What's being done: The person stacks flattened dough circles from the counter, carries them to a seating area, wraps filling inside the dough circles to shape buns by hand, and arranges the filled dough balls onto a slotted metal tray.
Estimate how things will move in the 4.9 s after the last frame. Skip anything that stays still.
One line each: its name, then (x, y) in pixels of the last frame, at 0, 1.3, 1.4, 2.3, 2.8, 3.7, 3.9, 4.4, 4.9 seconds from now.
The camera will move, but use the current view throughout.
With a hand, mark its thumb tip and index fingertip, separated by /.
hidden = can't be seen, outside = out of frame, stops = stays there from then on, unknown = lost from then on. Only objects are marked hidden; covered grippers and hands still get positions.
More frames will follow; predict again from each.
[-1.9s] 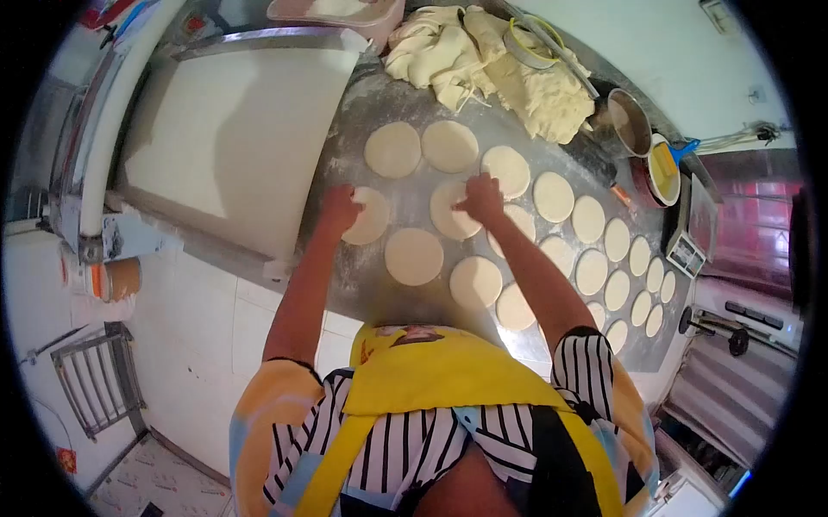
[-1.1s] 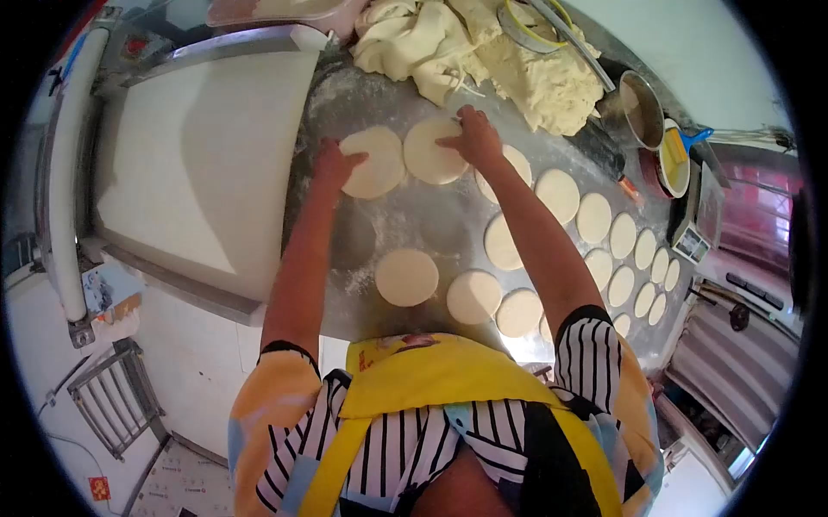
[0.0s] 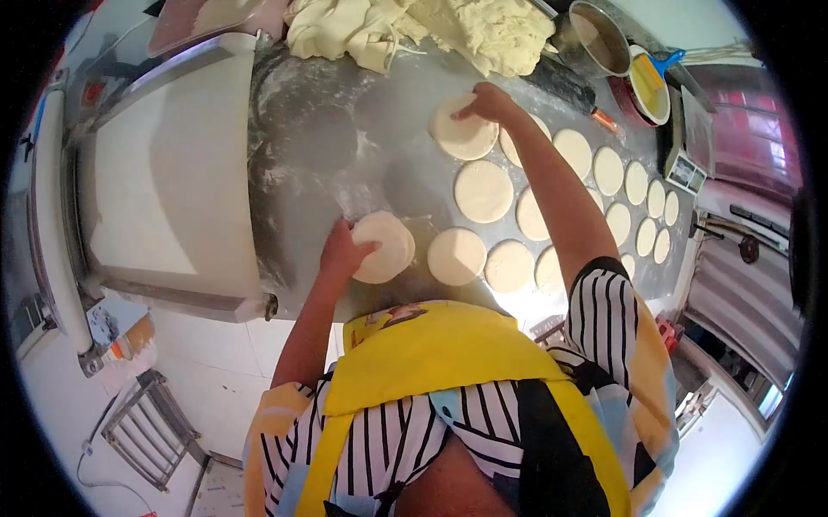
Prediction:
stack of flat dough circles: (380, 248) (456, 266) (456, 263) (515, 143) (544, 166) (512, 281) (519, 297) (599, 358) (611, 415)
stack of flat dough circles: (463, 128) (437, 196) (439, 199) (467, 214) (508, 264) (479, 268) (468, 245) (525, 324) (509, 395)
left hand: (375, 246)/(354, 230) (462, 263)/(443, 237) (467, 261)/(445, 238) (533, 140)/(520, 105) (565, 184)/(565, 144) (522, 287)/(527, 256) (518, 300)/(531, 272) (618, 365)/(610, 358) (621, 426)/(614, 423)
right hand: (452, 124)/(472, 96) (482, 204)/(489, 164) (509, 222)/(519, 174) (539, 238)/(554, 208) (566, 280)/(578, 254) (556, 307)/(567, 295) (555, 313)/(571, 299) (583, 422)/(582, 408) (549, 451)/(546, 447)

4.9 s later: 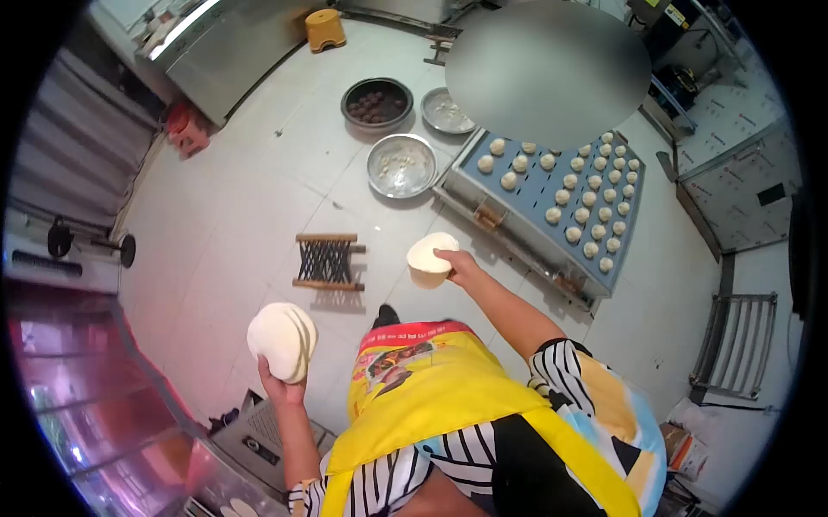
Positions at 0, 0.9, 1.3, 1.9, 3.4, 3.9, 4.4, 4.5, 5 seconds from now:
stack of flat dough circles: (281, 341) (399, 192) (448, 145) (453, 117) stops
stack of flat dough circles: (432, 257) (451, 111) stops
left hand: (259, 354)/(273, 335) (413, 85)/(408, 97) (425, 67)/(412, 69) (343, 176)/(331, 183) outside outside outside outside outside
right hand: (435, 248)/(434, 243) (440, 90)/(422, 98) (461, 71)/(457, 76) (400, 165)/(403, 173) outside outside outside outside outside

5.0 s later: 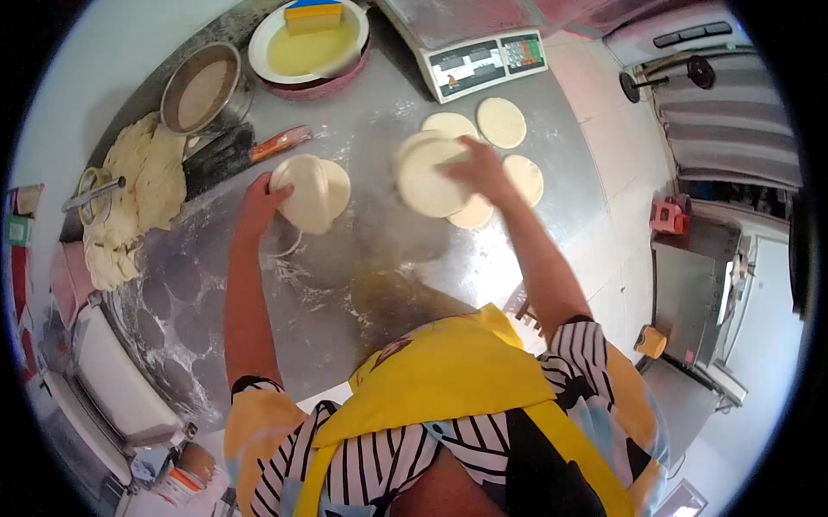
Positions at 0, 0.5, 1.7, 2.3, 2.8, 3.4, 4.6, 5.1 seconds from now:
stack of flat dough circles: (304, 194) (319, 201) (441, 192) (429, 212) (421, 190) (651, 166) (683, 350) (653, 400)
stack of flat dough circles: (433, 174) (504, 179) (499, 156) (515, 188) (511, 198) (597, 293) (602, 363) (595, 374)
left hand: (293, 188)/(286, 180) (331, 195)/(314, 180) (509, 154)/(490, 138) (457, 196)/(442, 177) (542, 186)/(517, 163) (708, 214)/(701, 212) (699, 368)/(694, 368) (664, 418)/(660, 416)
right hand: (440, 173)/(453, 147) (523, 175)/(527, 162) (564, 140)/(555, 117) (561, 180)/(553, 169) (637, 225)/(621, 204) (656, 305)/(649, 306) (642, 385)/(637, 384) (625, 405)/(621, 404)

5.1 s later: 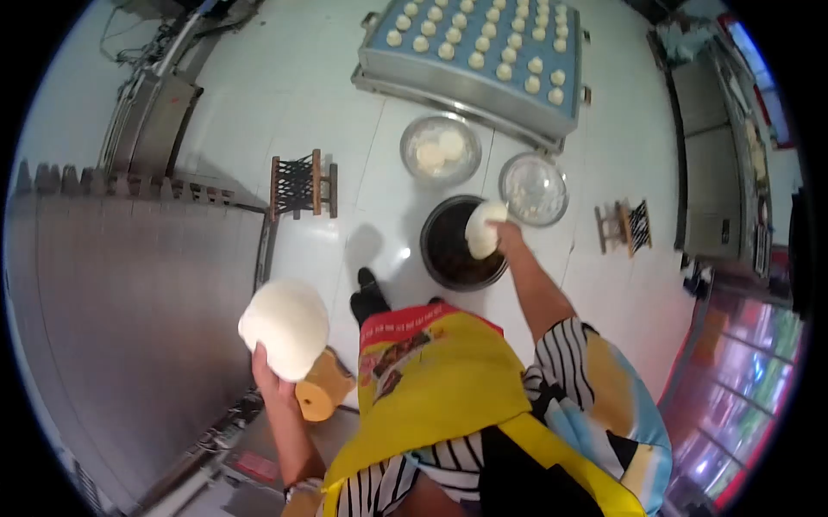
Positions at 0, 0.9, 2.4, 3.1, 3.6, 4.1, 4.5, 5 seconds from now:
stack of flat dough circles: (285, 328) (368, 144) (447, 146) stops
stack of flat dough circles: (485, 229) (453, 172) stops
wooden folding stool: (304, 185) hidden (327, 179) hidden hidden (376, 161) stops
left hand: (254, 339)/(266, 323) (400, 81)/(402, 86) (412, 114)/(421, 111) (400, 97)/(413, 89) (397, 52)/(398, 43) (395, 61)/(391, 53) (389, 57)/(386, 50) (381, 53)/(378, 46)
right hand: (487, 220)/(488, 216) (417, 126)/(414, 126) (320, 163)/(317, 171) (389, 150)/(386, 156) (416, 162)/(413, 169) (412, 160)/(408, 160) (426, 182)/(425, 184) (461, 162)/(467, 167)

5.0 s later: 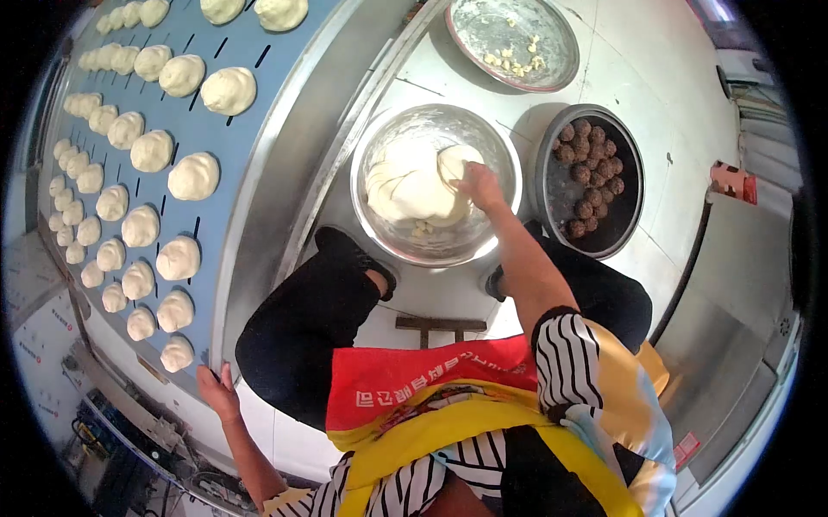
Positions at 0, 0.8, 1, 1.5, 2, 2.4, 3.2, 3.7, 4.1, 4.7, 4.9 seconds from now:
flat dough wrapper: (459, 164) (473, 148) (500, 137) (445, 274) (485, 228) (423, 259) (475, 229) (441, 340) (420, 367) (448, 351) (448, 361)
brown filling ball: hidden hidden hidden hidden hidden (593, 230) (599, 213) (447, 384) (414, 420) (449, 385) (452, 399)
left hand: (226, 364)/(213, 371) (385, 155)/(383, 89) (448, 106)/(454, 107) (404, 297)/(491, 263) (472, 216)/(513, 204) (412, 239)/(442, 228) (455, 212)/(486, 203) (402, 370)/(449, 332) (410, 436)/(414, 391) (454, 408)/(451, 361) (454, 419)/(455, 366)
right hand: (458, 178)/(468, 164) (489, 146)/(485, 148) (533, 139)/(517, 131) (481, 354)/(480, 325) (640, 193)/(636, 186) (575, 230)/(589, 228) (591, 225)/(598, 201) (458, 398)/(461, 369) (464, 384)/(458, 369) (478, 362)/(483, 357) (478, 386)/(482, 379)

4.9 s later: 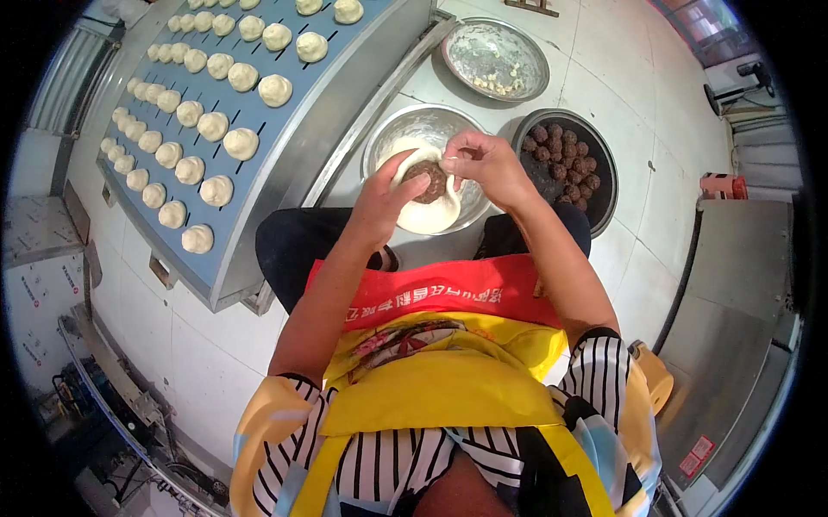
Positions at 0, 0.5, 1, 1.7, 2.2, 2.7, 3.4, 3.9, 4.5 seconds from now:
flat dough wrapper: (427, 190) (419, 195) (414, 197) (408, 190) (406, 173) (409, 198) (409, 191) (408, 199) (406, 199)
brown filling ball: (426, 182) (422, 190) (416, 193) (412, 188) (407, 171) (410, 194) hidden hidden hidden
left hand: (426, 178)/(428, 158) (426, 184)/(423, 163) (418, 185)/(417, 162) (407, 185)/(406, 166) (406, 173)/(398, 144) (411, 186)/(415, 173) (411, 183)/(411, 166) (408, 190)/(415, 176) (373, 171)/(411, 170)
right hand: (444, 165)/(446, 161) (434, 176)/(436, 173) (429, 181)/(429, 176) (427, 184)/(429, 176) (427, 162)/(437, 156) (421, 188)/(429, 185) (415, 186)/(423, 173) (417, 196)/(421, 189) (411, 194)/(412, 191)

